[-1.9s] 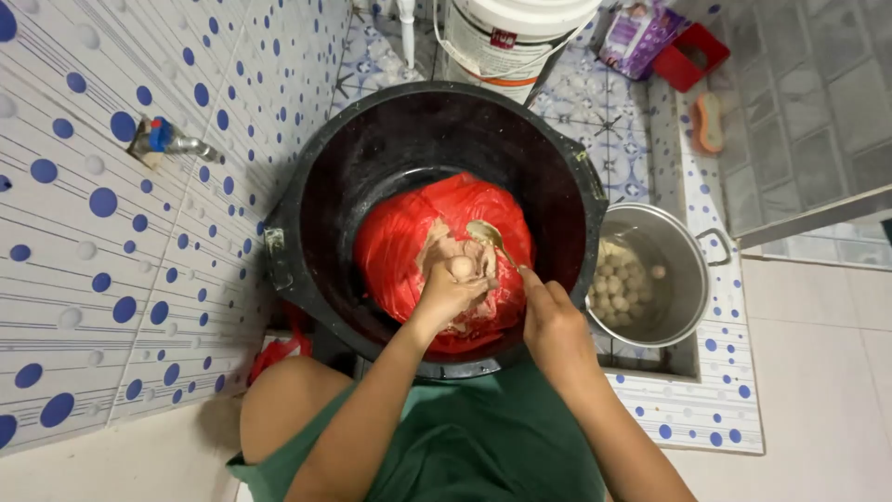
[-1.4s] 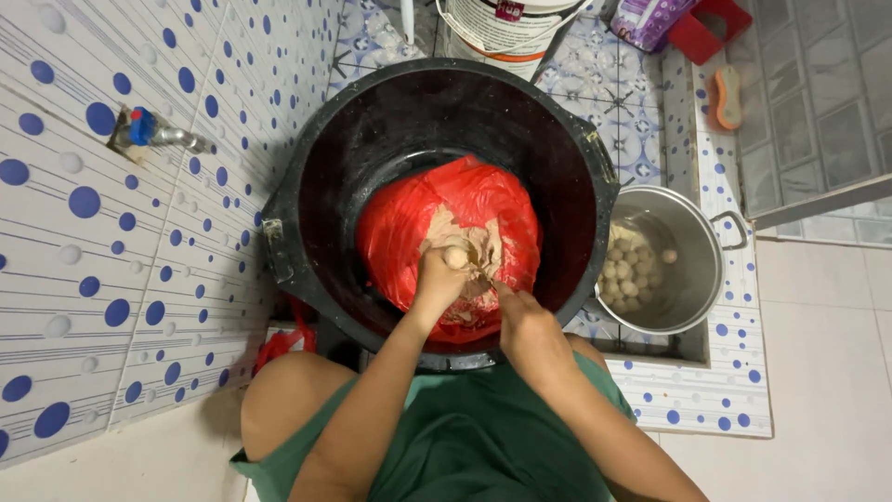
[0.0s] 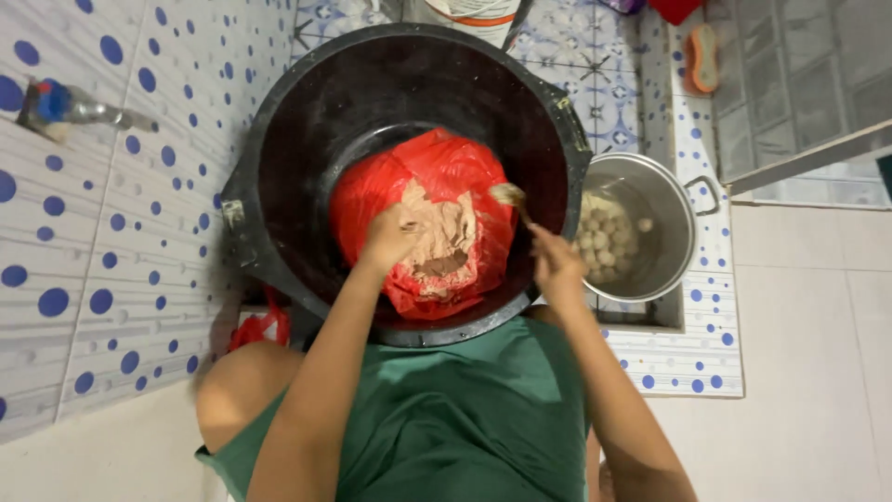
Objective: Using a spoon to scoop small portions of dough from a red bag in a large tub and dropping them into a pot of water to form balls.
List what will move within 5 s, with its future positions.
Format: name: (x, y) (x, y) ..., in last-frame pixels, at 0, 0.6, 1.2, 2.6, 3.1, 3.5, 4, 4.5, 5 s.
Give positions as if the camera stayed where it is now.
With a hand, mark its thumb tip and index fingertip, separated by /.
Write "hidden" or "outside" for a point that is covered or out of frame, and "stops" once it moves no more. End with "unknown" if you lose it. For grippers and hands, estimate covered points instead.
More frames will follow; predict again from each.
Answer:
beige dough ball: hidden hidden hidden hidden (422, 211) (426, 219) (430, 228) (432, 221) (430, 220)
left hand: (416, 228)/(412, 217) (436, 258)/(427, 238) (429, 270)/(423, 257) (412, 206)/(400, 179) (452, 234)/(433, 214) (447, 226)/(442, 217) (482, 243)/(461, 238) (472, 239)/(457, 224) (472, 225)/(456, 231)
right hand: (542, 246)/(529, 228) (520, 244)/(515, 226) stops

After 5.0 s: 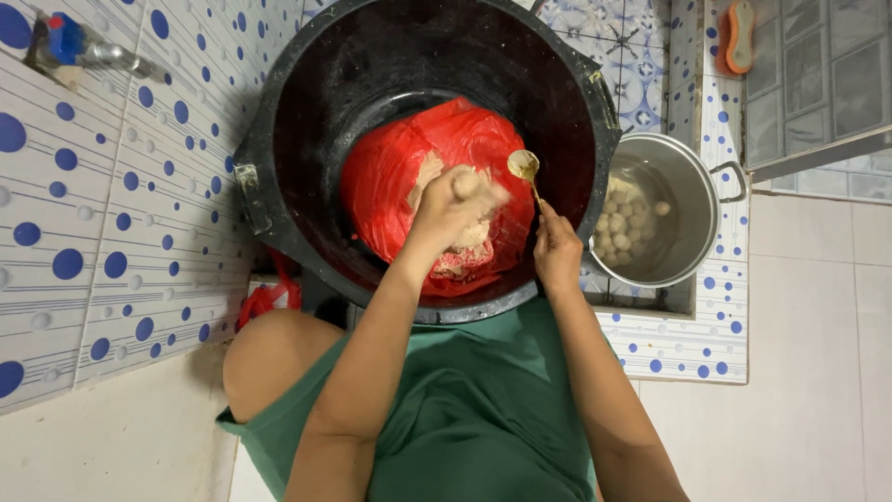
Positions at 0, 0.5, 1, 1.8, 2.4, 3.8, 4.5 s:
gold metal spoon: (531, 181) (528, 182) (535, 166) (535, 158) (536, 155) (496, 207) (637, 228)
beige dough ball: (466, 184) (466, 187) (462, 175) (459, 169) (460, 166) (468, 193) (620, 215)
left hand: (509, 191)/(492, 197) (495, 208)/(481, 193) (500, 173)/(490, 188) (493, 162)/(487, 178) (509, 179)/(484, 182) (471, 191)/(466, 196) (466, 198)/(466, 196)
right hand: (546, 219)/(541, 202) (544, 222)/(538, 204) (554, 207)/(548, 190) (561, 205)/(554, 187) (562, 200)/(553, 182) (519, 232)/(505, 220) (649, 242)/(641, 236)

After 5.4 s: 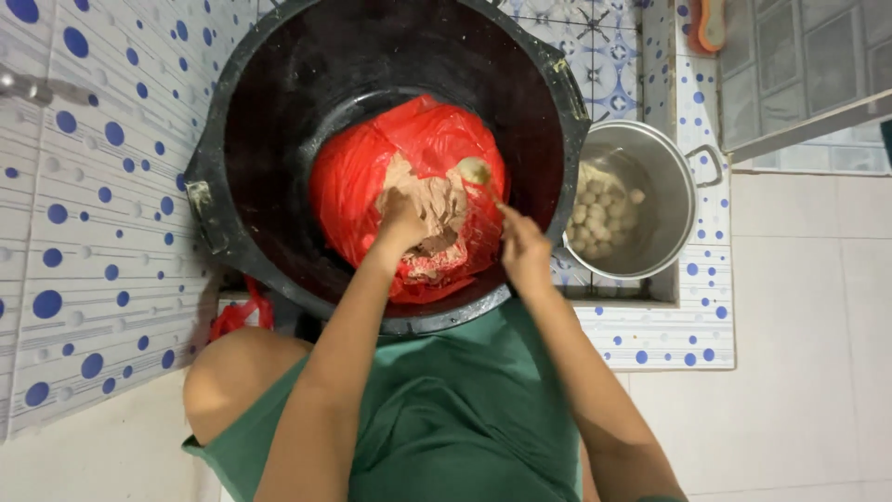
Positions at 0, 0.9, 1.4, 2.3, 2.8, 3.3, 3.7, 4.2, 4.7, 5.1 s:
left hand: (419, 226)/(399, 200) (417, 240)/(414, 225) (380, 128)/(410, 145) (401, 163)/(400, 165) (451, 199)/(433, 177) (465, 206)/(447, 183) (463, 186)/(419, 198) (464, 208)/(441, 192) (451, 186)/(442, 190) (453, 202)/(443, 199)

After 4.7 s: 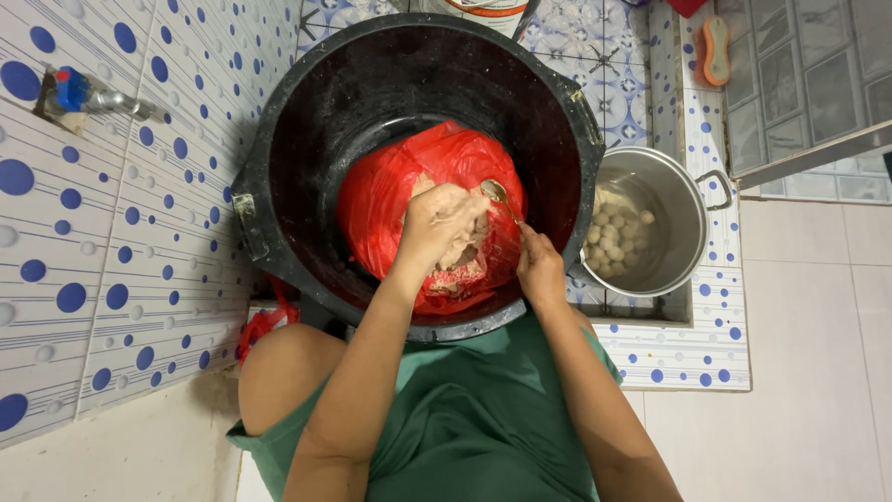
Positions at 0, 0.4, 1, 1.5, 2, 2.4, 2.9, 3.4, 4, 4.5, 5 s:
gold metal spoon: (505, 205) (504, 205) (517, 183) (509, 181) (500, 187) (484, 192) (497, 234) (624, 247) (618, 258) (634, 247) (663, 229)
beige dough ball: (453, 202) (449, 206) (459, 201) (456, 194) (461, 199) (454, 195) (475, 219) (608, 233) hidden hidden hidden
left hand: (484, 200)/(475, 203) (482, 217)/(472, 213) (489, 225)/(475, 199) (493, 205)/(477, 208) (493, 208)/(484, 192) (490, 204)/(472, 206) (469, 226)/(467, 222) (452, 221)/(456, 221) (452, 224)/(455, 218) (452, 238)/(443, 222) (438, 250)/(434, 244)
right hand: (526, 239)/(521, 225) (525, 240)/(519, 226) (552, 226)/(539, 208) (550, 225)/(535, 207) (541, 235)/(529, 213) (531, 240)/(513, 213) (535, 256)/(523, 247) (640, 263)/(636, 259) (633, 270)/(627, 270) (648, 258)/(650, 261) (689, 264)/(679, 251)

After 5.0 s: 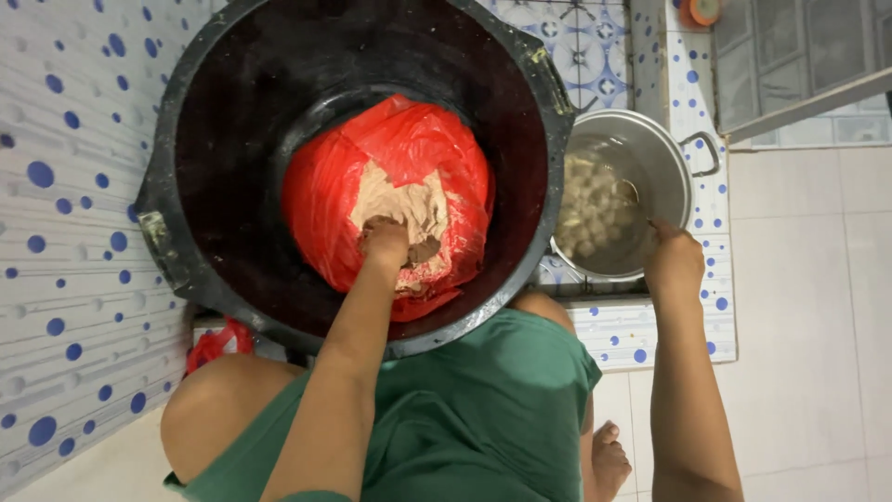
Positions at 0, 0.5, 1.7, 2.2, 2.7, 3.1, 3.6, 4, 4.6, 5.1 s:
gold metal spoon: (637, 205) (591, 191) (448, 202) stops
beige dough ball: hidden hidden (350, 203) (364, 206) (378, 208) (378, 216) (375, 217) (379, 218) (385, 216) (389, 215)
left hand: (396, 242)/(393, 234) (424, 250)/(405, 240) (404, 209)/(371, 208) (408, 211)/(396, 198) (429, 222)/(402, 228) (426, 224)/(407, 209) (427, 235)/(404, 233) (436, 239)/(414, 217) (404, 219)/(405, 219) (428, 221)/(408, 221)
right hand: (665, 244)/(654, 229) (613, 232)/(609, 219) (473, 238)/(466, 222) stops

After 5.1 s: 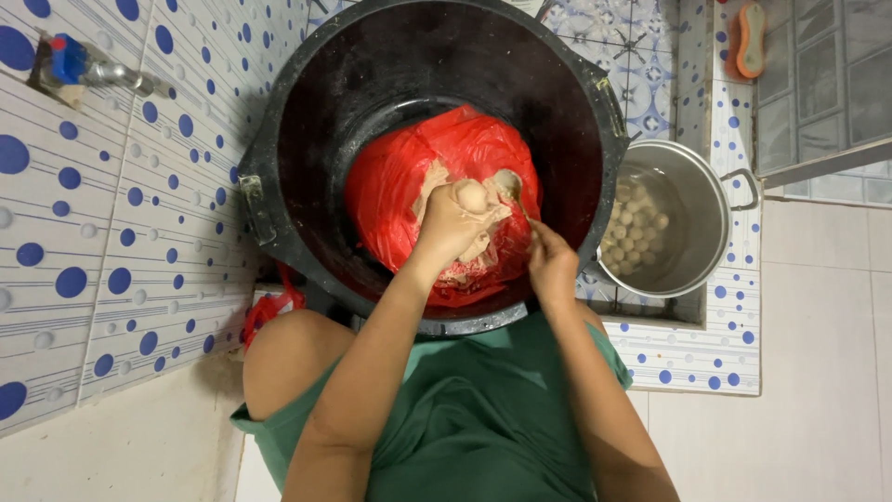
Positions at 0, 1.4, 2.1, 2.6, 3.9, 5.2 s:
gold metal spoon: (517, 201) (494, 216) (647, 231) (666, 206) (522, 191) (520, 194)
beige dough ball: (472, 198) (470, 206) (635, 214) hidden hidden hidden
left hand: (507, 207)/(489, 206) (482, 215)/(477, 212) (471, 227)/(465, 216) (436, 234)/(428, 234) (469, 163)/(475, 199) (511, 208)/(493, 210)
right hand: (535, 234)/(529, 222) (520, 251)/(510, 234) (661, 247)/(659, 241) (683, 241)/(676, 228) (540, 230)/(533, 213) (537, 229)/(531, 215)

